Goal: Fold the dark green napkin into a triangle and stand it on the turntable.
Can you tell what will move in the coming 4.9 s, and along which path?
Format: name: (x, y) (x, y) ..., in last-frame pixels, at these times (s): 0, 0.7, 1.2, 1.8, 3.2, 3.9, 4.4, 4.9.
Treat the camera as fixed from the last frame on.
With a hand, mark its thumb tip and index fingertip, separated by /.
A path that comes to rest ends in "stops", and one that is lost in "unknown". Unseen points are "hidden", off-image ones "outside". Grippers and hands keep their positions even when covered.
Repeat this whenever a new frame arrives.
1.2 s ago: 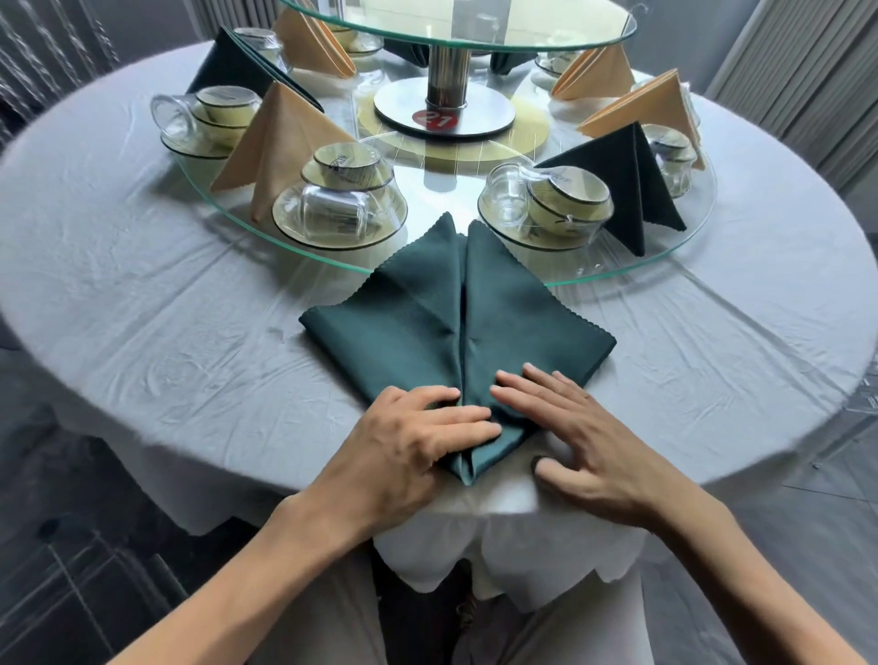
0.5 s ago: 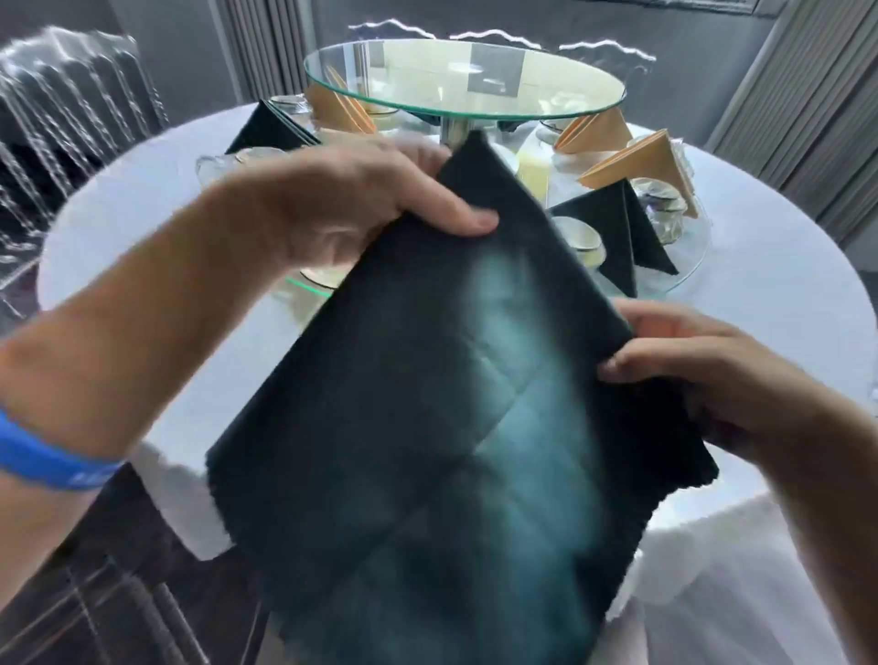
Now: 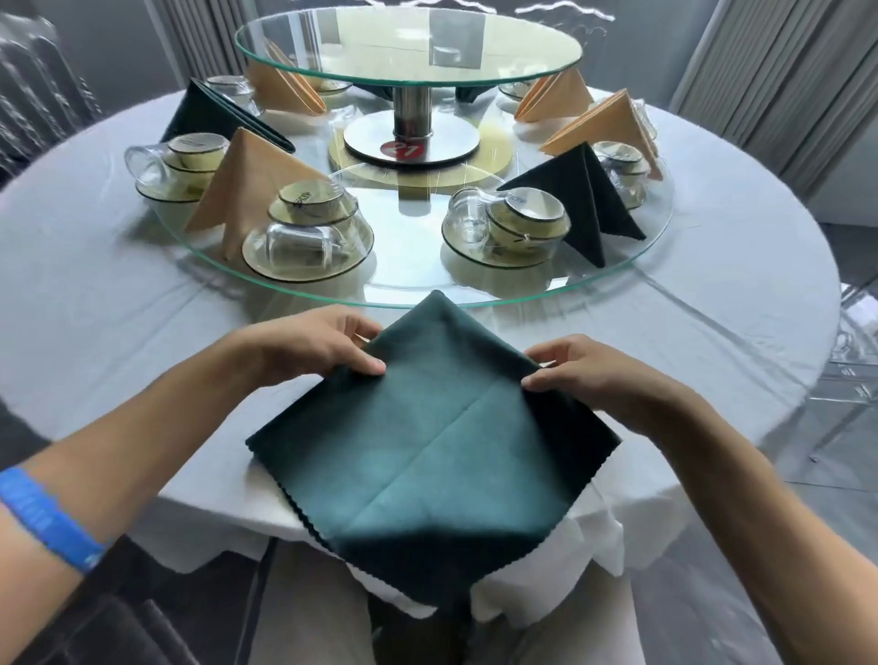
dark green cloth napkin: (436, 446) (443, 423) (442, 435) (443, 477) (459, 426) (446, 427) (452, 426) (452, 432)
left hand: (383, 374)/(406, 365) (360, 373)/(373, 358) (374, 373)/(380, 359) (388, 449)/(407, 428) (457, 496)/(451, 438) (344, 390)/(345, 348) (423, 387)/(469, 391) (461, 373)/(516, 340)
right hand: (529, 385)/(506, 381) (518, 358)/(525, 360) (537, 390)/(536, 379) (508, 442)/(486, 429) (530, 424)/(524, 371) (431, 502)/(431, 443) (429, 507)/(429, 447) (460, 429)/(460, 369)

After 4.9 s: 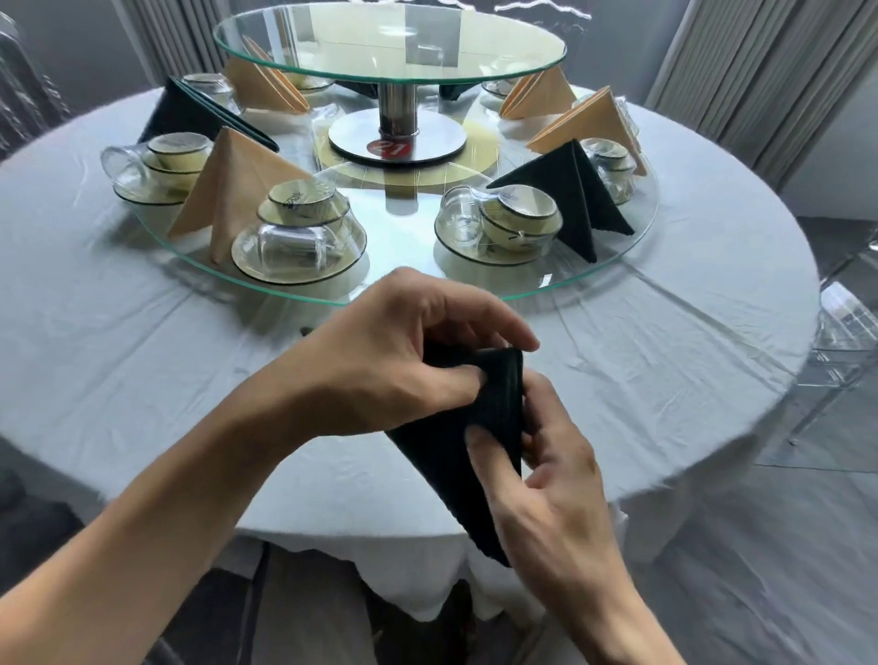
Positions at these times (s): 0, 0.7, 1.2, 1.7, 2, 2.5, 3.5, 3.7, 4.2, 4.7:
dark green cloth napkin: (464, 432) (474, 420) (472, 419) (477, 425) (475, 424) (467, 401) (476, 414) (481, 411) (461, 329) (418, 244)
left hand: (471, 372)/(525, 337) (410, 473)/(435, 431) (398, 448)/(407, 416) (416, 455)/(420, 414) (429, 436)/(435, 401) (520, 505)/(533, 431) (429, 455)/(440, 405) (427, 414)/(437, 383) (385, 292)/(395, 264) (416, 306)/(397, 269)
right hand: (471, 429)/(470, 368) (553, 468)/(536, 423) (544, 441)/(528, 414) (560, 453)/(563, 385) (547, 453)/(557, 398) (512, 441)/(493, 425) (555, 440)/(547, 374) (556, 436)/(552, 389) (508, 331)/(494, 327) (442, 289)/(449, 286)

